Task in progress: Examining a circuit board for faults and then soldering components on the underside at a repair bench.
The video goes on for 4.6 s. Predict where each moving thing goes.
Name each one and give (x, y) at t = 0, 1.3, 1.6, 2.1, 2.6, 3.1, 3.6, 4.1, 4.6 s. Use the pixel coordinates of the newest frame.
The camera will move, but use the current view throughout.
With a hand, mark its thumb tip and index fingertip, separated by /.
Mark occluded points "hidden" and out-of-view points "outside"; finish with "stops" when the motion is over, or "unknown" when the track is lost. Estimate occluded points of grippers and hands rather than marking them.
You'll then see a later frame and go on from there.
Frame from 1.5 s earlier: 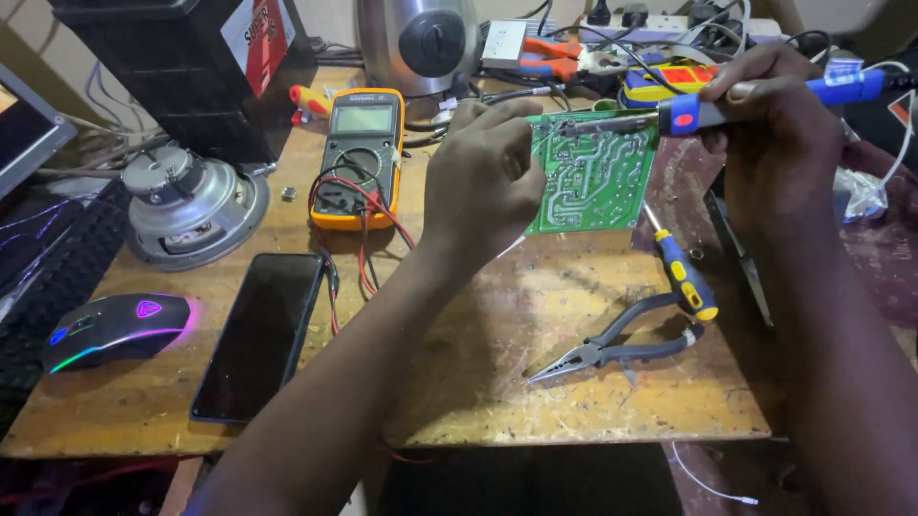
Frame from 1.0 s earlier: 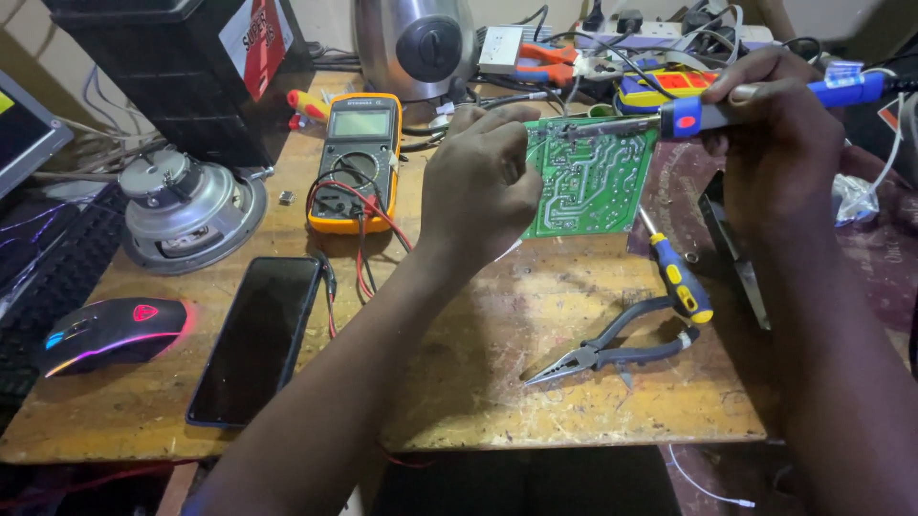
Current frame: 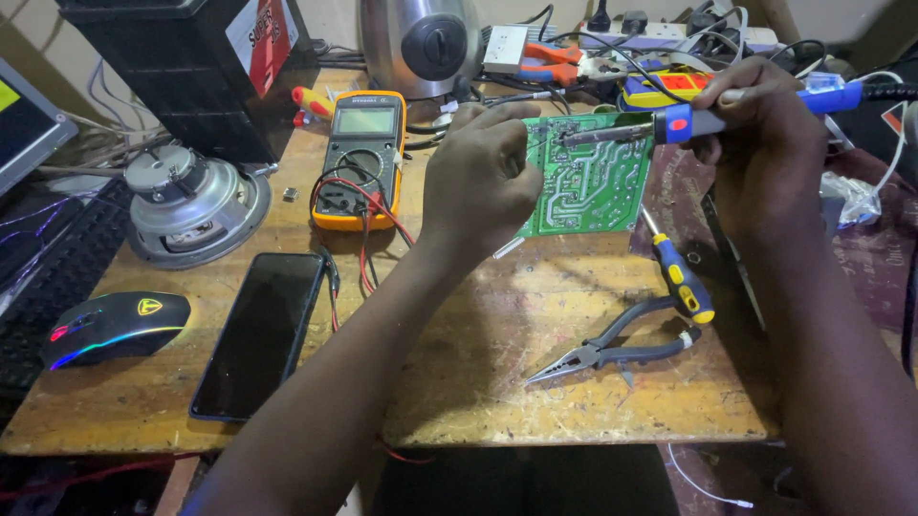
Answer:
blue soldering iron: (717, 118) (753, 105) (734, 113) (710, 122) (709, 122) (709, 123) (717, 122) (707, 126) (708, 126)
right hand: (735, 105)/(719, 111) (781, 86)/(772, 91) (753, 96)/(744, 101) (730, 103)/(706, 107) (727, 105)/(707, 113) (727, 105)/(711, 112) (732, 100)/(725, 111) (723, 108)/(708, 120) (727, 106)/(706, 123)

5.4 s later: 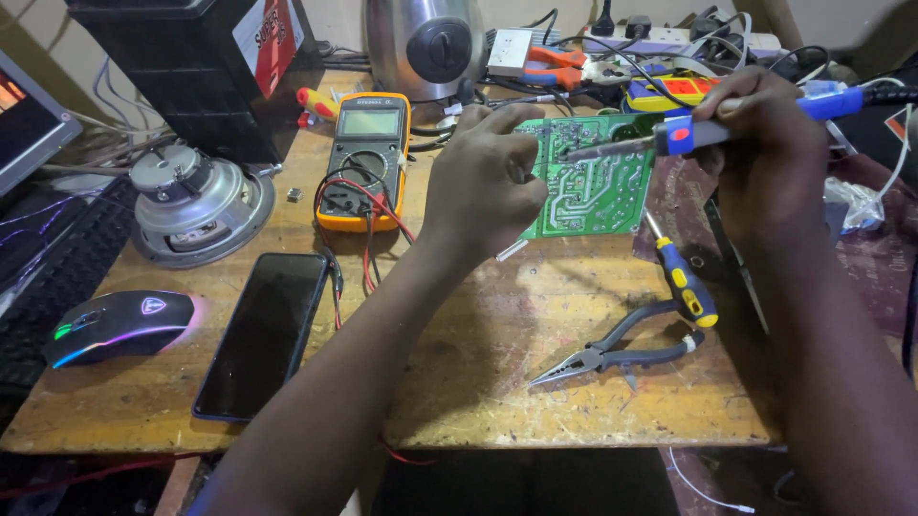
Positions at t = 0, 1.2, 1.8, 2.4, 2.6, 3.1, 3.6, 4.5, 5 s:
green circuit board: (578, 176) (575, 178) (554, 177) (566, 170) (566, 163) (556, 164) (536, 173) (571, 143) (592, 143)
blue soldering iron: (717, 129) (707, 95) (707, 109) (722, 95) (724, 89) (714, 87) (677, 94) (720, 87) (751, 77)
left hand: (526, 182)/(513, 190) (528, 173)/(523, 179) (463, 100)/(459, 137) (488, 161)/(488, 131) (489, 155)/(491, 128) (476, 159)/(471, 130) (452, 160)/(447, 135) (502, 164)/(486, 132) (509, 179)/(514, 130)
right hand: (728, 113)/(720, 118) (667, 148)/(688, 76) (658, 150)/(675, 95) (682, 134)/(704, 82) (688, 132)/(712, 79) (676, 124)/(707, 74) (668, 188)/(663, 75) (687, 97)/(702, 62) (714, 85)/(745, 54)

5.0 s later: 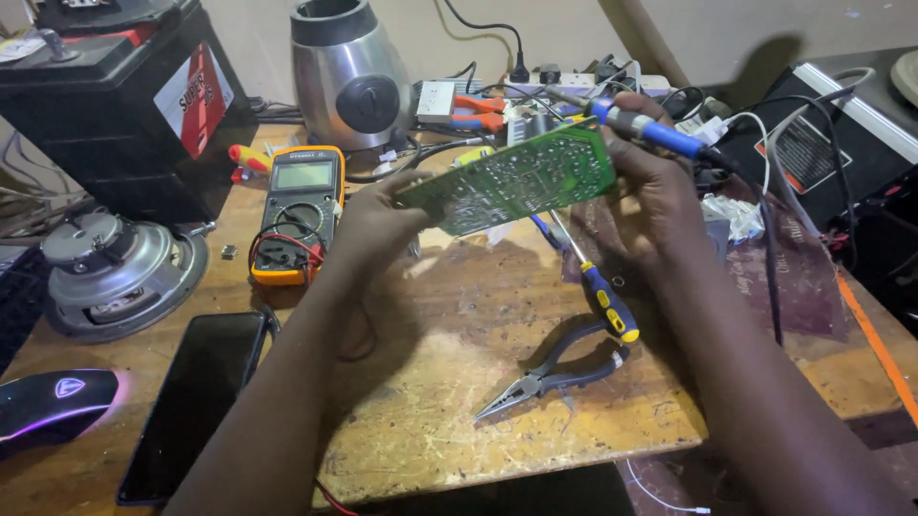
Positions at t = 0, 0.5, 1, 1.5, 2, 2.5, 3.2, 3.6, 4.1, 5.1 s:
green circuit board: (509, 182) (528, 232) (486, 239) (453, 250) (453, 249) (466, 196) (505, 261) stops
blue soldering iron: (628, 122) (636, 117) (572, 163) (585, 150) (594, 142) (563, 140) (608, 134) (629, 133) (639, 127) (554, 206)
blue toothbrush: (542, 228) (542, 228) (542, 228) (542, 228) (542, 228) (542, 228) (542, 228) (527, 202) (510, 172) (391, 250)
left hand: (439, 220)/(439, 175) (416, 290)/(458, 240) (442, 216)/(443, 192) (512, 312)/(533, 265) (508, 288)/(533, 251) (412, 174)/(405, 126) (409, 230)/(390, 260) (509, 185)/(532, 183) (455, 173)/(475, 169) (414, 297)/(412, 286)
right hand: (599, 130)/(621, 103) (595, 172)/(631, 104) (534, 216)/(555, 166) (548, 188)/(569, 147) (571, 172)/(579, 140) (541, 179)/(543, 127) (607, 126)/(595, 122) (612, 123)/(604, 119) (622, 118)/(616, 111) (551, 168)/(527, 206)

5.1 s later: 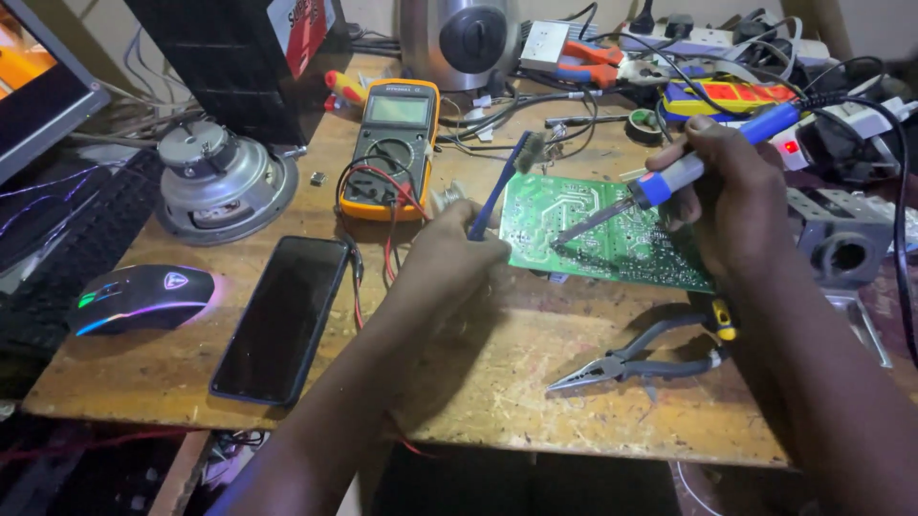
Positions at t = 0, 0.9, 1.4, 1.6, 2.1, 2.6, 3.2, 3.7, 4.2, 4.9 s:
blue soldering iron: (686, 171) (681, 152) (705, 127) (703, 139) (679, 140) (703, 139) (701, 187) (705, 210) (693, 206) (680, 186)
blue toothbrush: (496, 192) (507, 149) (516, 52) (510, 32) (517, 9) (529, 6) (505, 63) (492, 119) (482, 123) (481, 120)
left hand: (504, 248)/(501, 237) (496, 177)/(497, 190) (490, 154)/(495, 155) (489, 150)/(504, 145) (502, 158)/(520, 149) (509, 150)/(506, 173) (499, 169)/(513, 164) (500, 201)/(497, 187) (495, 206)/(500, 177) (499, 195)/(508, 203)
right hand: (694, 125)/(652, 166) (697, 119)/(647, 141) (682, 130)/(678, 117) (697, 128)/(705, 131) (682, 122)/(688, 112) (702, 128)/(699, 138) (713, 155)/(681, 176) (719, 172)/(683, 205) (706, 167)/(672, 202) (694, 149)/(653, 179)

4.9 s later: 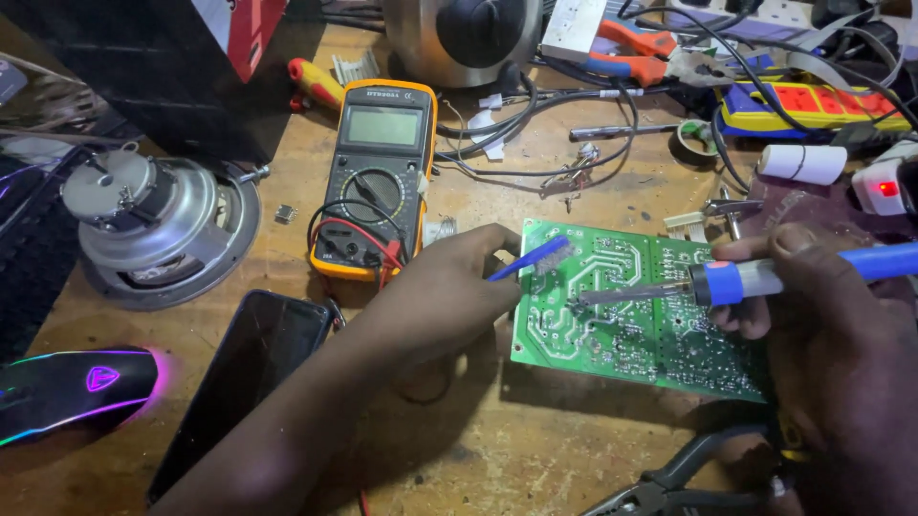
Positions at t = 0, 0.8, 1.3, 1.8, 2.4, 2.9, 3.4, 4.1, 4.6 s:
blue soldering iron: (760, 278) (736, 282) (739, 284) (740, 298) (737, 294) (738, 291) (741, 288) (776, 269) (739, 289)
blue toothbrush: (512, 267) (507, 269) (509, 268) (510, 268) (510, 267) (510, 267) (525, 269) (404, 247) (526, 256)
left hand: (520, 279)/(528, 272) (519, 281)/(530, 265) (505, 289)/(526, 254) (506, 287)/(528, 271) (508, 286)/(527, 268) (504, 285)/(532, 270) (508, 270)/(529, 276) (481, 264)/(464, 274) (506, 262)/(511, 265)
right hand: (788, 236)/(720, 256) (754, 244)/(695, 261) (753, 246)/(703, 261) (754, 267)/(711, 281) (750, 260)/(703, 271) (750, 263)/(713, 280) (753, 258)/(710, 268) (795, 245)/(766, 254) (757, 257)/(708, 271)

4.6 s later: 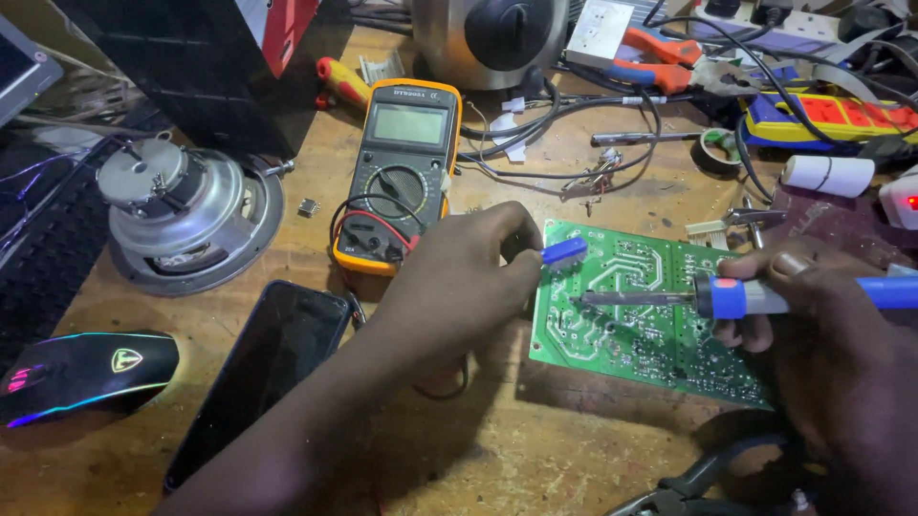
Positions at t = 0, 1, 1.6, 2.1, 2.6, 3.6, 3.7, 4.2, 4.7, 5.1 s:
blue soldering iron: (763, 297) (761, 289) (762, 293) (785, 277) (760, 293) (771, 287) (794, 278) (753, 296) (745, 296) (744, 294)
blue toothbrush: (548, 255) (535, 266) (560, 317) (422, 251) (546, 253) (465, 288) (440, 265) (533, 247) (538, 250) (538, 254)
left hand: (528, 260)/(532, 264) (553, 265)/(514, 277) (547, 322)/(527, 323) (483, 254)/(467, 259) (558, 249)/(539, 265) (562, 293)/(530, 296) (497, 267)/(491, 268) (553, 242)/(523, 248) (514, 257)/(534, 258) (540, 260)/(537, 263)
right hand: (783, 264)/(732, 277) (779, 247)/(721, 271) (782, 248)/(719, 270) (806, 249)/(760, 256) (776, 255)/(720, 277) (787, 252)/(739, 265) (820, 241)/(772, 252) (774, 267)/(730, 294) (764, 257)/(698, 270) (761, 255)/(703, 273)

